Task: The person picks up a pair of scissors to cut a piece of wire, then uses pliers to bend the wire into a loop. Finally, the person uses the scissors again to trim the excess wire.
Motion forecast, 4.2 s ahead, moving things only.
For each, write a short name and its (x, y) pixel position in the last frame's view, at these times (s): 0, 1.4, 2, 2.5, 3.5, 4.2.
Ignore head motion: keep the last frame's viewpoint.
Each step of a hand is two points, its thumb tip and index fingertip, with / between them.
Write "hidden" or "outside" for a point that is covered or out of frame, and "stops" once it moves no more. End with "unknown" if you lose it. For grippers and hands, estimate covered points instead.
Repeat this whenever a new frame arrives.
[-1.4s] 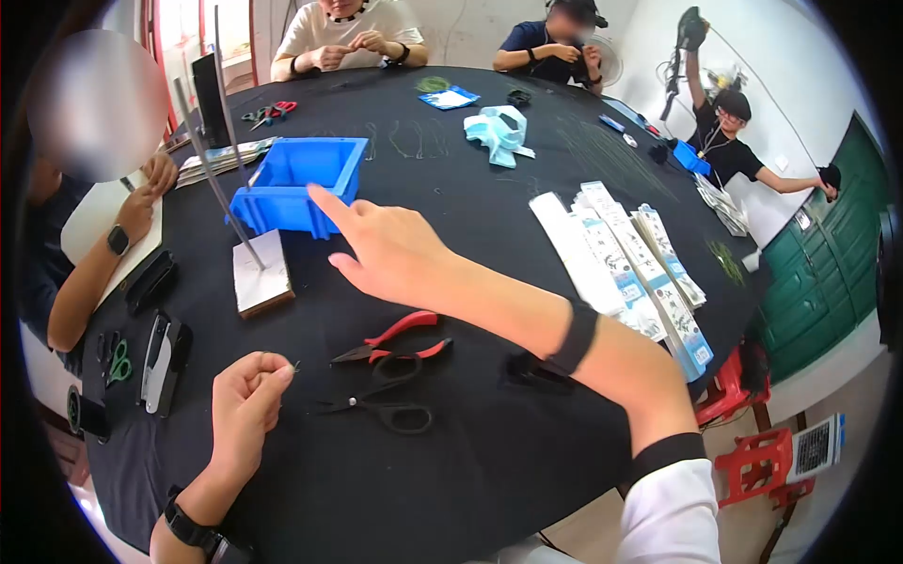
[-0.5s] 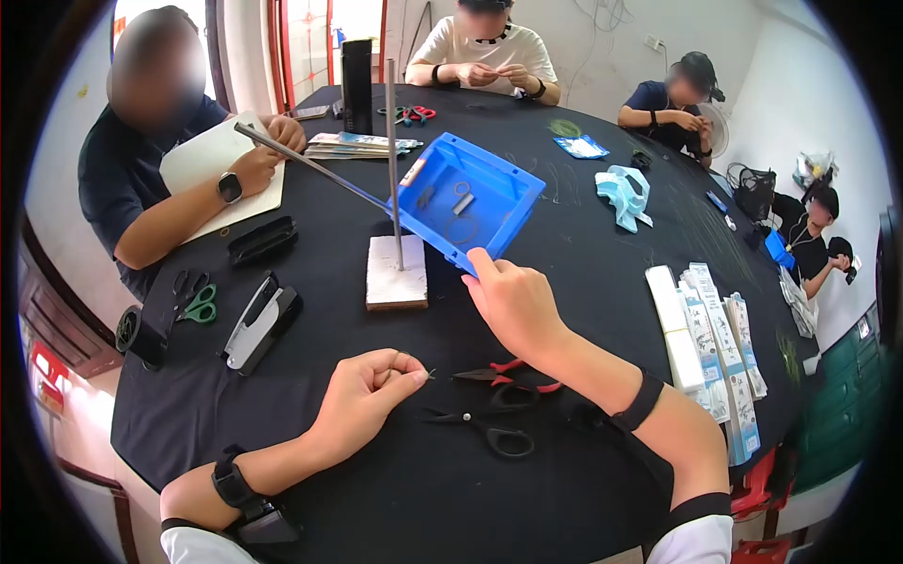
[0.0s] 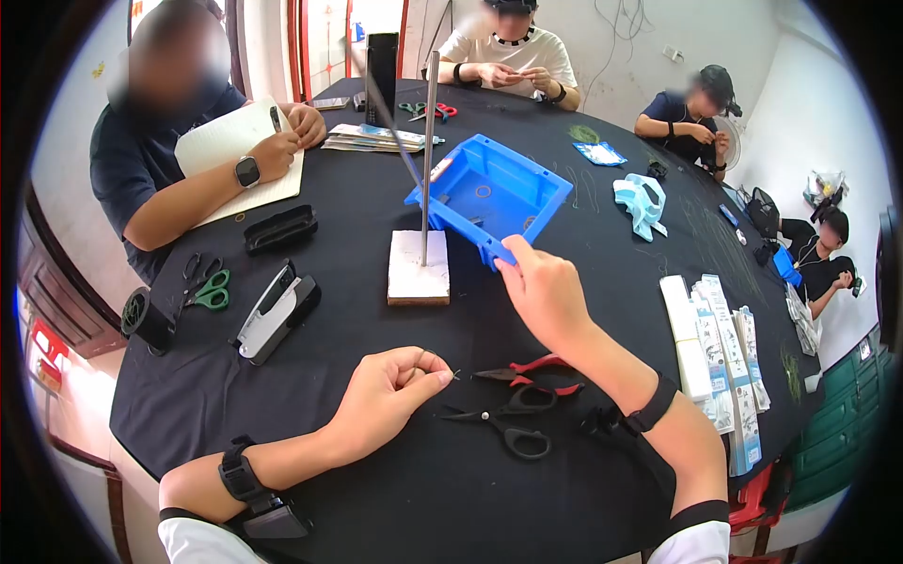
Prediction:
large black scissors: (495, 416) (490, 427) (523, 396) (511, 412) stops
right hand: (500, 262)/(511, 255) (532, 448)/(530, 412) (542, 435)/(535, 416) (534, 445)/(531, 428) (529, 440)/(528, 428) (527, 440)/(529, 430)

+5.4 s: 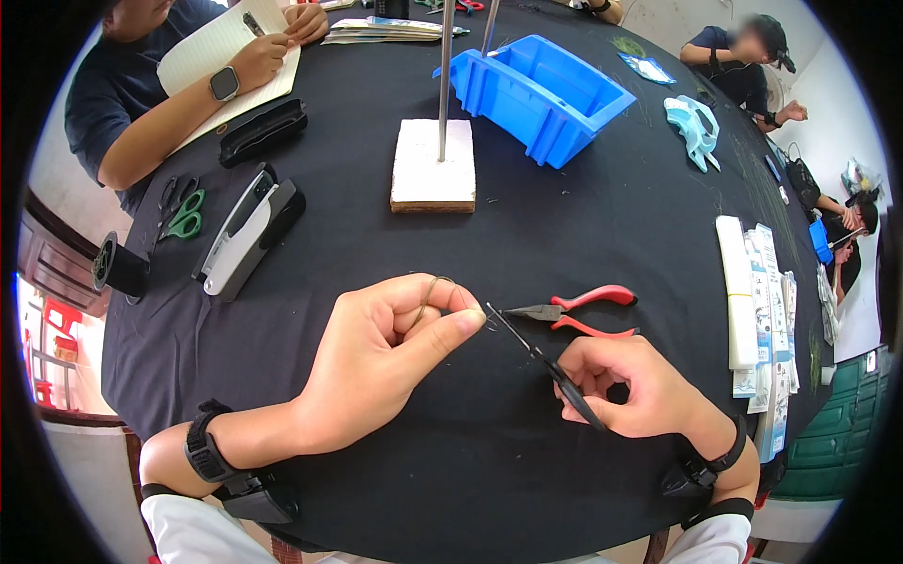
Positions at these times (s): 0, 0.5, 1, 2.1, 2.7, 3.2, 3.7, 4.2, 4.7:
large black scissors: (546, 361) (544, 363) (543, 362) (552, 376) (593, 333) (581, 340) (586, 345) (561, 374) (525, 390)
small metal hook with thin green line: (490, 321) (489, 321) (487, 318) (497, 334) (530, 395) (536, 414) (540, 421) (519, 377) (519, 364)
left hand: (471, 313)/(469, 321) (469, 314)/(467, 321) (469, 309)/(463, 319) (474, 329)/(466, 331) (503, 395)/(500, 385) (516, 417)/(515, 406) (520, 419)/(518, 408) (495, 374)/(488, 367) (490, 361)/(491, 355)
right hand: (570, 411)/(572, 393) (568, 411)/(574, 394) (567, 406)/(576, 392) (570, 426)/(585, 407) (561, 426)/(541, 382) (553, 428)/(540, 421) (555, 431)/(538, 421) (543, 461)/(539, 428) (515, 484)/(540, 434)

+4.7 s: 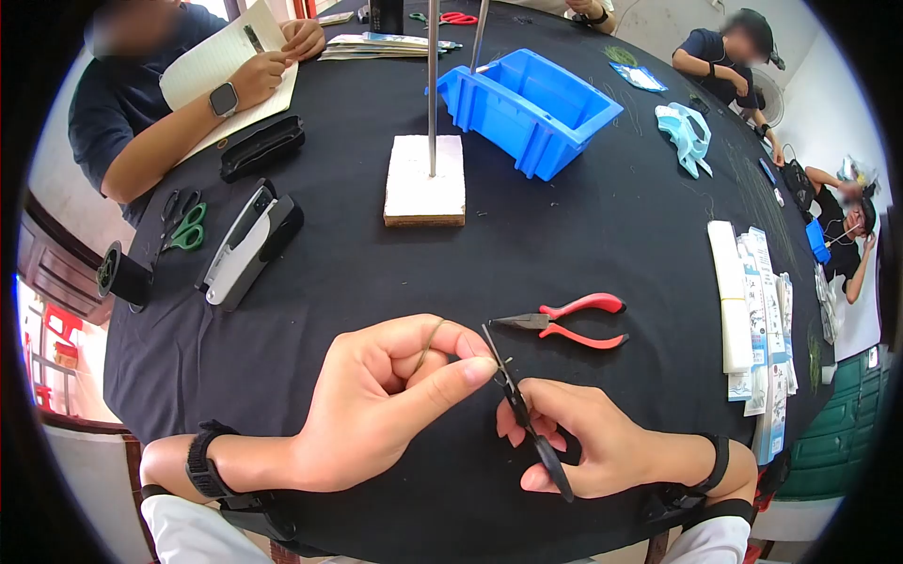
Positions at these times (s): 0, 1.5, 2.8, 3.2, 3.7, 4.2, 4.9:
large black scissors: (512, 395) (516, 395) (514, 392) (513, 391) (534, 366) (566, 239) (572, 244)
small metal hook with thin green line: (502, 368) (491, 359) (491, 355) (490, 355) (491, 365) (505, 387) (518, 394)
left hand: (474, 365)/(476, 360) (467, 353)/(469, 357) (468, 349)/(466, 351) (469, 351)/(465, 349) (471, 357)/(468, 355) (479, 388)/(481, 375) (487, 399)/(502, 377)
right hand: (503, 485)/(527, 437) (508, 472)/(539, 445) (504, 471)/(547, 449) (504, 469)/(544, 448) (527, 417)/(574, 420) (596, 269)/(603, 248) (540, 401)/(543, 397)

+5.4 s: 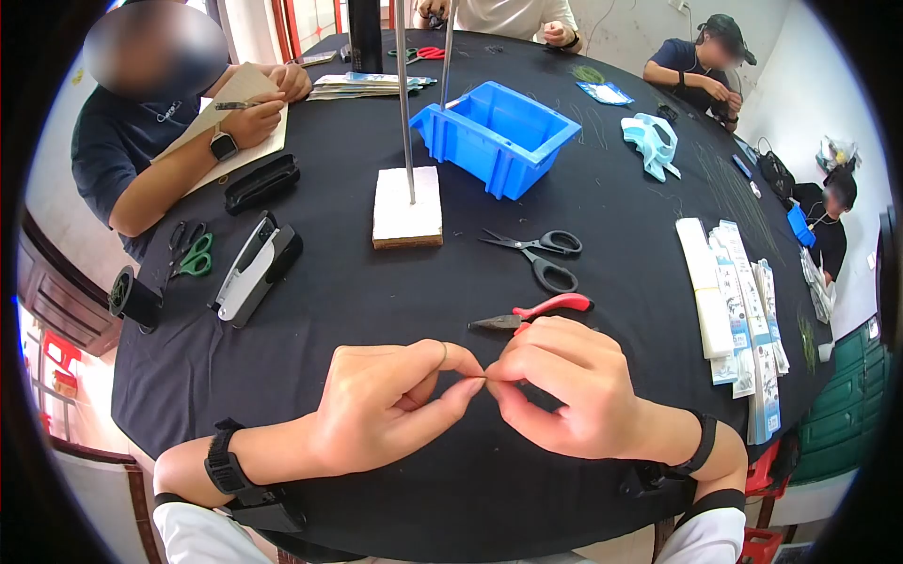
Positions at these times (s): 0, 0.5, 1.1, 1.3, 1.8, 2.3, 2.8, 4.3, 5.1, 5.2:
small metal hook with thin green line: (485, 376) (488, 375) (484, 360) (498, 335) (577, 270) (476, 421) hidden (485, 383) (496, 361) (495, 356)
left hand: (464, 385)/(469, 368) (463, 386)/(471, 367) (452, 361)/(457, 350) (418, 315)/(442, 310) (379, 248)/(406, 272) (370, 245)/(369, 324) (422, 299)/(487, 290) (439, 305)/(489, 306) (483, 365)/(492, 408) (473, 358)/(489, 406)
right hand: (505, 381)/(506, 378) (502, 381)/(507, 372) (508, 371)/(506, 363) (525, 351)/(524, 347) (592, 278)/(588, 286) (506, 434)/(528, 415) (456, 402)/(448, 373) (502, 372)/(505, 362) (523, 357)/(511, 348) (522, 354)/(513, 345)

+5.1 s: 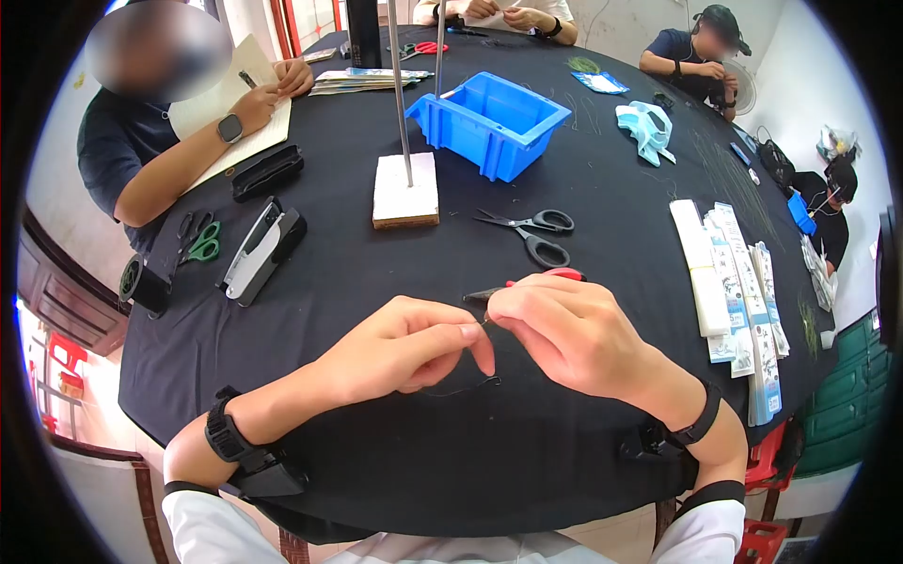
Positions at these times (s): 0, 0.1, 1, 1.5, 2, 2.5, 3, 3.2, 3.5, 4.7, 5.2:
small metal hook with thin green line: (485, 321) (484, 316) (478, 328) (474, 335) (470, 331) (462, 313) (455, 298) (454, 294) (452, 289) hidden (446, 283)
left hand: (472, 325)/(483, 370) (463, 317)/(480, 367) (439, 290)/(491, 308) (429, 264)/(476, 266) (462, 340)/(470, 348) (452, 315)/(464, 336) (443, 305)/(458, 328) (442, 300)/(457, 323) (439, 295)/(456, 316) unknown
right hand: (512, 320)/(498, 306) (511, 317)/(501, 303) (510, 304)/(509, 289) (498, 339)/(478, 303) (499, 353)/(480, 324) (517, 303)/(522, 273) (530, 309)/(543, 299) (532, 318)/(555, 310) (531, 313)/(524, 292) (517, 329)/(510, 296) (515, 332)/(510, 303)

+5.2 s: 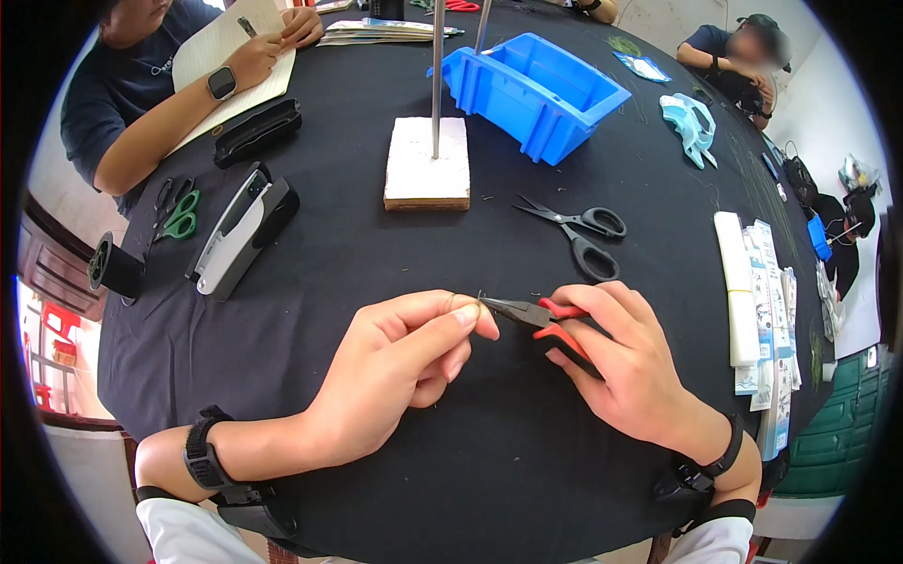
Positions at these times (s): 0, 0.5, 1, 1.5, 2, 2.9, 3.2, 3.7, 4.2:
red-handled needle-nose pliers: (545, 316) (542, 337) (548, 314) (544, 330) (557, 337) (555, 336) (570, 319) (539, 355) (536, 362)
small metal hook with thin green line: (481, 298) (486, 310) (474, 295) (484, 310) (491, 314) (488, 321) (488, 312) (490, 312) (494, 321)
left hand: (470, 309)/(489, 335) (463, 319)/(472, 336) (459, 304)/(477, 333) (476, 320)/(491, 348) (483, 332)/(497, 357) (476, 326)/(476, 341) (469, 322)/(472, 330) (475, 323)/(473, 326) (480, 331)/(478, 333)
right hand: (556, 361)/(557, 329) (555, 377)/(555, 351) (559, 362)/(557, 326) (552, 373)/(555, 343) (549, 368)/(575, 356) (553, 369)/(574, 350) (576, 361)/(567, 338) (553, 411)/(534, 380) (545, 419)/(539, 406)

